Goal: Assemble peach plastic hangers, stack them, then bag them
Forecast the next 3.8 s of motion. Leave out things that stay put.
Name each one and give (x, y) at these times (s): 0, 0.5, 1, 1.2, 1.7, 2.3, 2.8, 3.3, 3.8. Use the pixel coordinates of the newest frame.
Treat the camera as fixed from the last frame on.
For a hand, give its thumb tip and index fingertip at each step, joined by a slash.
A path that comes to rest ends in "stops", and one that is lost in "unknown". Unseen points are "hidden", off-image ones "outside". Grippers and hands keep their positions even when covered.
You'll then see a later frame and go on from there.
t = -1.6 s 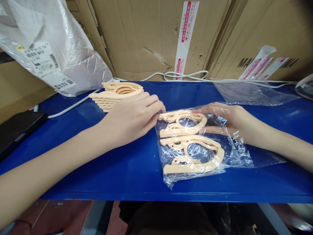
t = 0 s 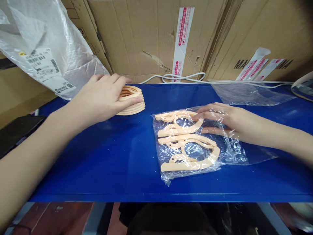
left hand: (141, 97)/(132, 85) (140, 99)/(131, 89) (138, 99)/(130, 88) (138, 100)/(130, 87) (140, 100)/(132, 83) (158, 117)/(165, 114) (154, 114)/(162, 113) (154, 113)/(158, 112) (154, 114)/(157, 112)
right hand: (205, 132)/(191, 120) (205, 127)/(195, 124) stops

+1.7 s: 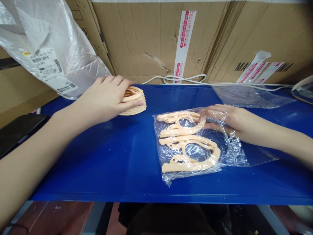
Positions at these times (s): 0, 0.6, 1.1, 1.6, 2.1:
left hand: (141, 101)/(134, 84) (160, 118)/(166, 115) (156, 115)/(163, 113) (155, 114)/(160, 113) (156, 115)/(159, 113)

